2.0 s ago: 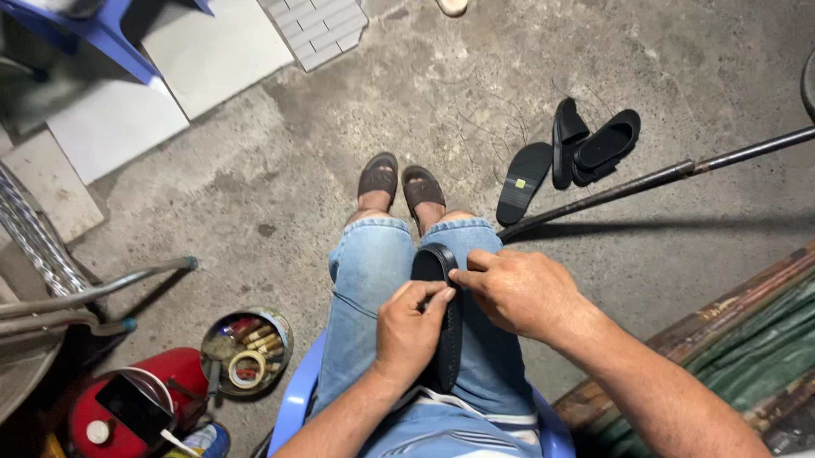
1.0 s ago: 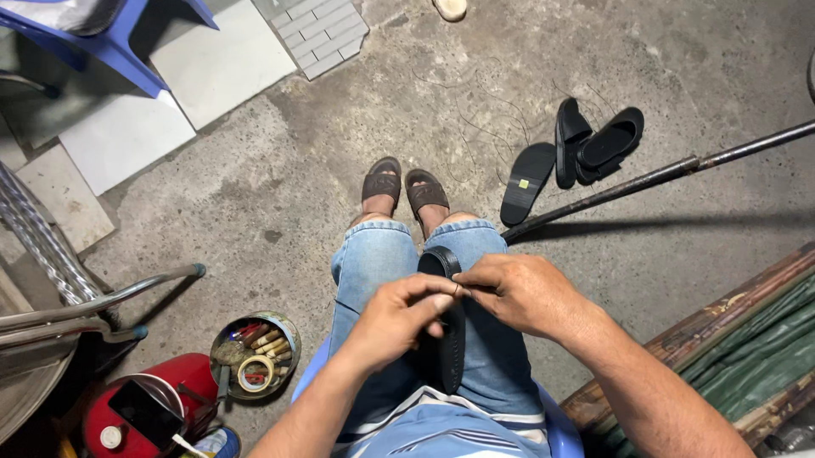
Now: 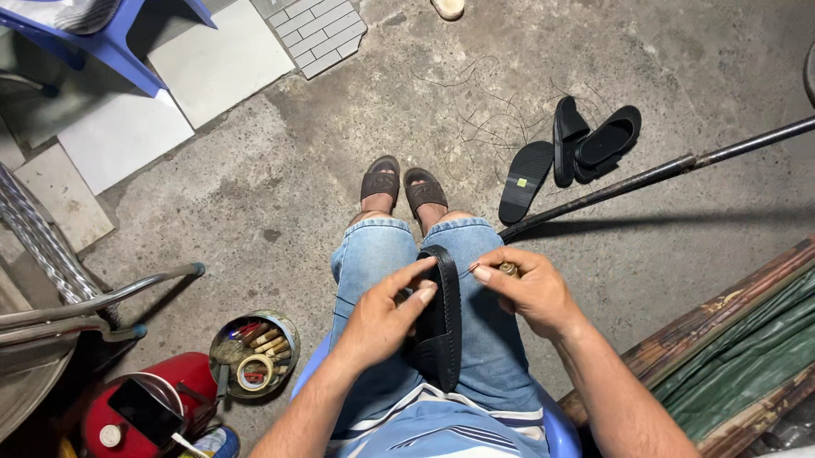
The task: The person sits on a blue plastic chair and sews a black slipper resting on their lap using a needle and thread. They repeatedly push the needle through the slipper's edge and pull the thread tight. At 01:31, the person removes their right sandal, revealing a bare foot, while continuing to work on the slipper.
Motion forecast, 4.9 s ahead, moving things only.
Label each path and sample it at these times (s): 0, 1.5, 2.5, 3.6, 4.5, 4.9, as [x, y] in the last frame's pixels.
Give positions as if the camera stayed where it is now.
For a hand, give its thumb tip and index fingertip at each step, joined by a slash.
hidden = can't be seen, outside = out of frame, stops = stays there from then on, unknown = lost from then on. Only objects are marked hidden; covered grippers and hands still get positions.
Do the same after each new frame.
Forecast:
wooden-handled sewing awl: [506, 268] [485, 282] [491, 277] hidden [456, 277] [495, 269]
black sewing thread: [463, 274] [463, 277] [363, 291] [355, 292] [438, 275] [469, 268]
left hand: [428, 292]/[436, 261] [415, 309]/[428, 305] [238, 271]/[224, 277] [449, 285]/[449, 279] [429, 283]/[431, 255] [431, 270]/[448, 253]
right hand: [477, 277]/[473, 267] [475, 285]/[466, 259] [500, 277]/[476, 264] [471, 277]/[455, 271] [464, 282]/[453, 274] [509, 273]/[493, 256]

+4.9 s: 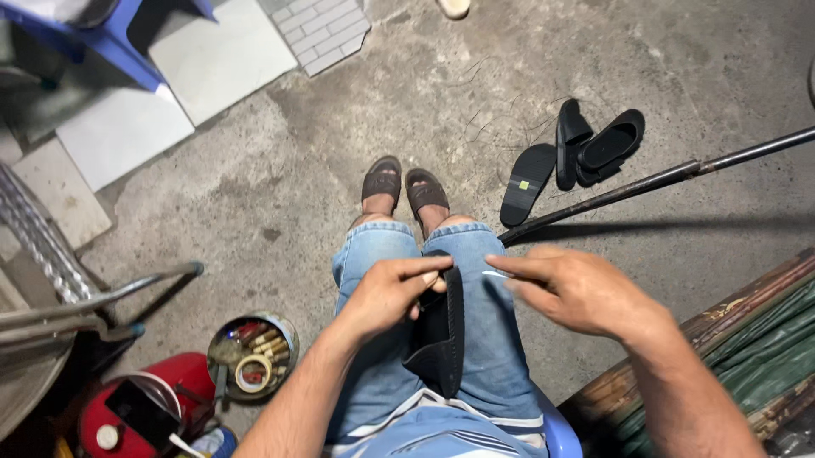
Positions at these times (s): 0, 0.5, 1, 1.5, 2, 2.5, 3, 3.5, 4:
black slipper: [439, 326] [442, 325] [441, 328] [441, 328] [445, 330] [447, 341] [446, 327] [434, 333] [443, 309]
wooden-handled sewing awl: [499, 275] [490, 284] [621, 233] [495, 276] [500, 279] [498, 351] [512, 318] [482, 349] [485, 339]
black sewing thread: [472, 274] [456, 290] [479, 267] [469, 264] [467, 274] [357, 340] [363, 310] [395, 329] [363, 323]
left hand: [433, 274]/[450, 258] [429, 318]/[434, 278] [414, 287]/[422, 280] [400, 327]/[418, 340] [437, 291]/[444, 274] [449, 359]/[444, 320] [435, 322]/[439, 318] [362, 328]/[368, 309] [447, 328]/[447, 324]
right hand: [514, 280]/[496, 262] [467, 286]/[464, 301] [625, 188]/[641, 187] [472, 277]/[471, 278] [470, 278]/[466, 276] [469, 342]/[469, 342] [494, 320]/[489, 308] [477, 347]/[456, 333] [483, 340]/[464, 327]

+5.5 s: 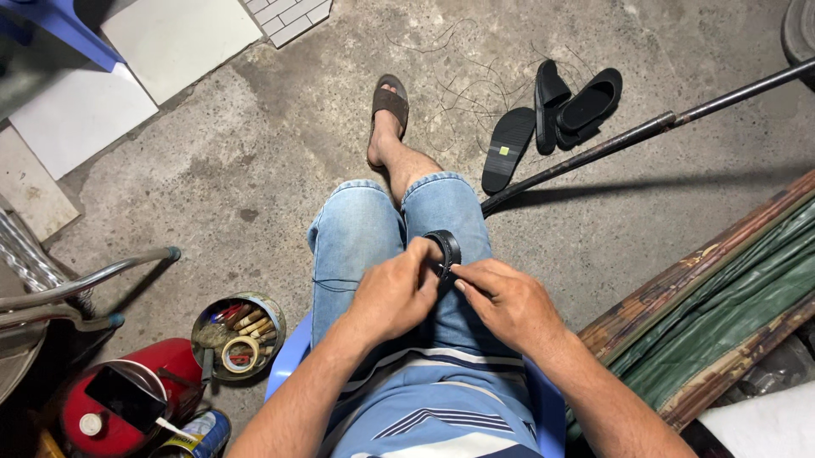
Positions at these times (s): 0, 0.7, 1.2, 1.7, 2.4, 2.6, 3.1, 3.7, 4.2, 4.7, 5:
black slipper: [443, 257] [425, 269] [420, 270] [420, 276] [421, 275] [427, 274] [416, 283] [418, 260] [422, 253] [427, 250] [427, 266]
wooden-handled sewing awl: [469, 285] [475, 283] [446, 294] [698, 232] [479, 274] [481, 274] [488, 266] [460, 283] [461, 277] stops
black sewing thread: [336, 282] [437, 282] [408, 292] [463, 260] [446, 282] [446, 280] [360, 256] [331, 270] [333, 270] [336, 274] [421, 281]
left hand: [432, 275]/[438, 256] [415, 293]/[422, 258] [403, 293]/[407, 253] [397, 285]/[409, 279] [423, 293]/[425, 268] [423, 282]/[432, 267] [270, 234]/[281, 231] [425, 282]/[424, 273] [433, 276]/[436, 271] [443, 273]/[445, 267] [412, 292]/[409, 291]
right hand: [460, 284]/[446, 269] [449, 285]/[448, 279] [429, 291]/[414, 285] [720, 184]/[717, 181] [455, 278]/[450, 276] [458, 278]/[455, 276] [486, 270]/[461, 250] [461, 285]/[438, 274] [469, 286]/[446, 269] [461, 271]/[448, 261] [464, 281]/[452, 269]

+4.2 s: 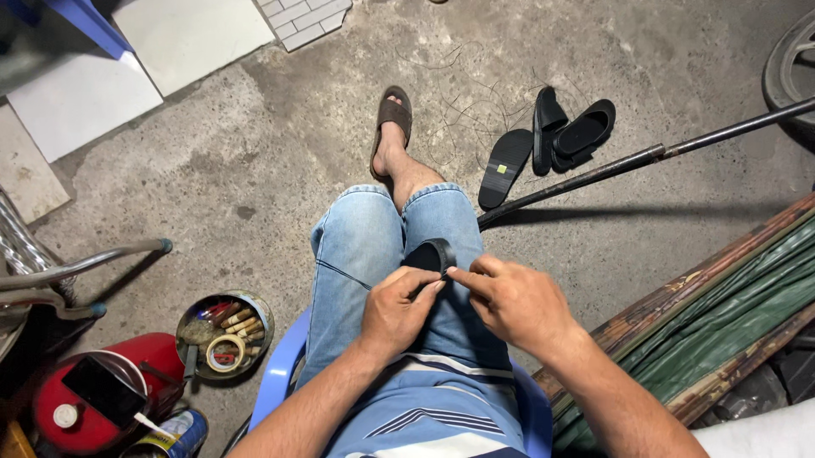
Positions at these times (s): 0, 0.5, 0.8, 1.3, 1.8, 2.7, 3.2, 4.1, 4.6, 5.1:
black slipper: [429, 260] [433, 257] [434, 272] [444, 262] [436, 273] [425, 269] [424, 282] [430, 274] [425, 284] [425, 262]
wooden-handled sewing awl: [466, 286] [466, 281] [467, 283] [470, 288] [504, 287] [465, 283] [476, 284] [495, 287] [483, 290] [465, 282]
black sewing thread: [341, 271] [343, 275] [427, 287] [340, 275] [462, 274] [420, 286] [451, 276] [460, 290] [360, 268] [353, 249]
left hand: [439, 283]/[442, 278] [447, 280]/[450, 275] [418, 296]/[414, 296] [434, 284]/[438, 260] [429, 276]/[450, 257] [414, 286]/[416, 260] [399, 302]/[411, 295] [441, 300]/[444, 267] [279, 251]/[273, 258] [433, 284]/[431, 277]
right hand: [473, 294]/[451, 276] [465, 280]/[453, 269] [468, 290]/[457, 277] [462, 290]/[452, 276] [478, 294]/[473, 260] [443, 281]/[443, 278] [506, 273]/[508, 233] [469, 289]/[469, 293] [474, 291]/[457, 277] [469, 288]/[447, 276]

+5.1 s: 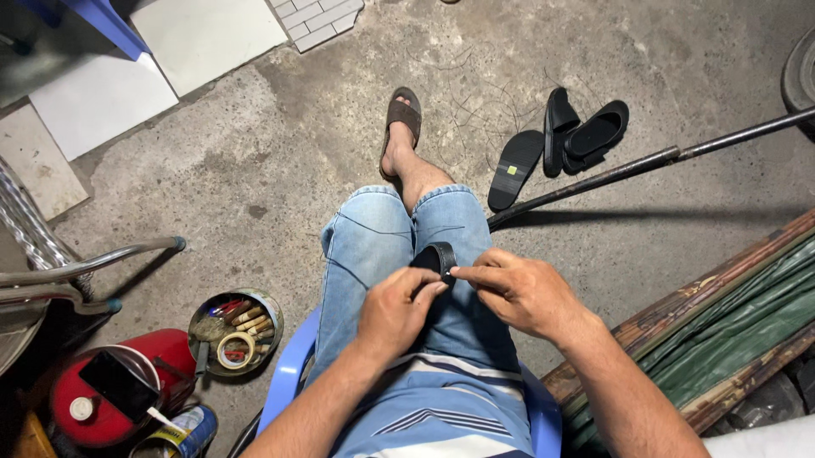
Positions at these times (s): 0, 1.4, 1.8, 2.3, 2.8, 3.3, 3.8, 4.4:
black slipper: [434, 262] [448, 266] [448, 276] [435, 276] [434, 274] [431, 284] [441, 296] [445, 289]
wooden-handled sewing awl: [474, 282] [470, 278] [481, 275] [494, 271] [483, 276] [710, 241] [489, 287] [507, 289]
black sewing thread: [363, 248] [347, 256] [344, 257] [352, 267] [348, 265] [469, 266] [463, 261] [471, 258]
left hand: [441, 284]/[439, 276] [441, 274]/[448, 261] [446, 280]/[466, 266] [437, 287]/[449, 262] [422, 299]/[427, 265] [417, 290]/[426, 282] [404, 313]/[422, 325] [435, 294]/[444, 272]
right hand: [478, 289]/[456, 276] [472, 283]/[463, 273] [495, 294]/[478, 280] [470, 274]/[470, 268] [462, 277]/[453, 282] [724, 204]/[733, 211] [467, 284]/[462, 287] [474, 289]/[471, 283]

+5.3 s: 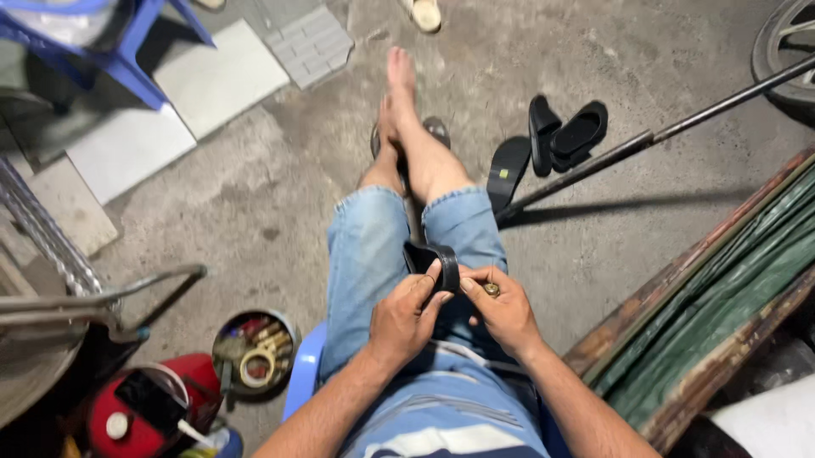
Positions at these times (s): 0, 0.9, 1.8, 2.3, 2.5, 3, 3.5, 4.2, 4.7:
black slipper: [433, 266] [430, 244] [432, 235] [432, 234] [432, 236] [436, 234] [435, 232] [434, 247] [429, 247]
wooden-handled sewing awl: [490, 289] [487, 245] [470, 246] [461, 247] [467, 251] [464, 253] [461, 253] [467, 249] [471, 246]
black sewing thread: hidden [378, 273] [359, 264] [363, 266] [360, 265] [357, 260] [352, 259] [461, 246] [440, 253]
left hand: [447, 296]/[441, 265] [244, 297]/[236, 314] [444, 254]/[443, 253] [451, 253]/[450, 251] [448, 254]/[448, 252] [444, 251]/[448, 247] [438, 247]/[441, 243] [435, 247]/[451, 230] [420, 278]/[420, 241]
right hand: [465, 280]/[462, 278] [480, 251]/[460, 235] [474, 261]/[454, 252] [468, 250]/[458, 245] [466, 251]/[458, 246] [464, 255]/[456, 250] [460, 258]/[453, 248] [502, 265]/[480, 237] [453, 250]/[446, 256]

